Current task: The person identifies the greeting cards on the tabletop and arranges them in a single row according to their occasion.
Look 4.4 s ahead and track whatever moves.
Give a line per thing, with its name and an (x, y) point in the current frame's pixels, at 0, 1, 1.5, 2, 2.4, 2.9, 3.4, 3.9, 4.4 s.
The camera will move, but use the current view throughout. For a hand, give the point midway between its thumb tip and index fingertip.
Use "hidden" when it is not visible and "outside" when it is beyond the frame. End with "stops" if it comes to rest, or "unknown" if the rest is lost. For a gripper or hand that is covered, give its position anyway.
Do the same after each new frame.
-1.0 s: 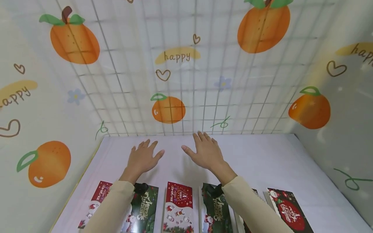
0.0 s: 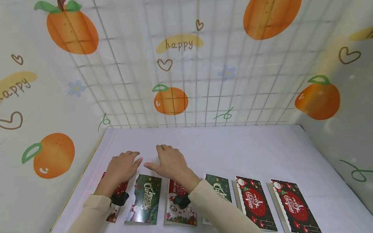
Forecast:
left hand: (154, 155) (136, 168) (129, 174) (126, 177) (125, 180) stops
right hand: (165, 154) (141, 177) (138, 183) (135, 185) (136, 185) (136, 185) (135, 185) (137, 184) (138, 184)

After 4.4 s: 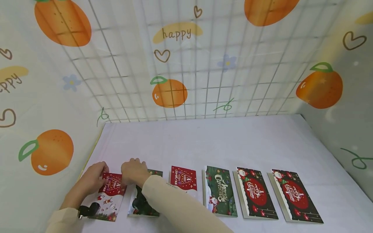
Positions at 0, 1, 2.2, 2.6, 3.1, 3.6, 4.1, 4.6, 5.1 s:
red and white Christmas card: (108, 196) (108, 193) (105, 177) (107, 170) (116, 159) (132, 146) (147, 139) (155, 136) (159, 137)
left hand: (124, 174) (122, 177) (111, 173) (112, 167) (121, 156) (136, 144) (150, 138) (158, 135) (162, 136)
right hand: (139, 177) (142, 174) (137, 171) (136, 168) (143, 158) (158, 146) (171, 139) (179, 137) (183, 138)

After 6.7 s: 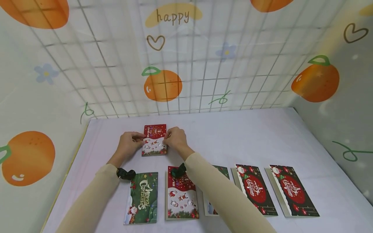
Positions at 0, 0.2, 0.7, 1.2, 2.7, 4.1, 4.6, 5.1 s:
left hand: (159, 139) (159, 140) (159, 139) (159, 139) (171, 141) (187, 163) (187, 166) (187, 167)
right hand: (177, 140) (177, 140) (177, 140) (177, 140) (186, 137) (202, 158) (201, 161) (200, 162)

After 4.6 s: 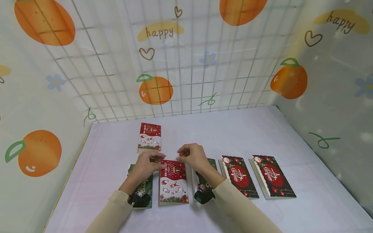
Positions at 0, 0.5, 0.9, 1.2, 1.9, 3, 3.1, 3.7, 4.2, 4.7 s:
red and white Christmas card: (174, 181) (174, 181) (173, 183) (173, 183) (175, 184) (174, 185) (174, 185) (173, 176) (174, 169) (173, 165)
right hand: (190, 154) (189, 155) (189, 156) (189, 157) (189, 160) (191, 157) (192, 157) (193, 149) (194, 143) (196, 142)

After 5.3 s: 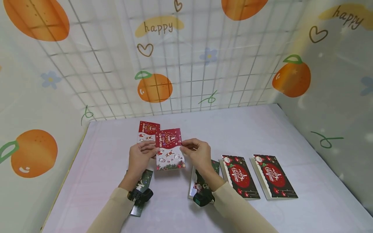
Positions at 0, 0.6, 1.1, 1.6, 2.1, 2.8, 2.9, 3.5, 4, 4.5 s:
red and white Christmas card: (170, 149) (171, 141) (170, 133) stops
left hand: (171, 143) (172, 137) (172, 131) (172, 131) (172, 132) stops
right hand: (193, 144) (194, 136) (192, 130) stops

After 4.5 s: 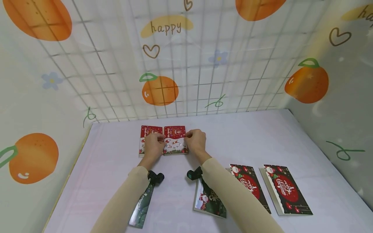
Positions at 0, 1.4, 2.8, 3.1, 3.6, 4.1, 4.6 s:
left hand: (179, 139) (175, 142) (148, 171) stops
right hand: (197, 136) (190, 137) (168, 166) (170, 169) (169, 173) (168, 171) (167, 169)

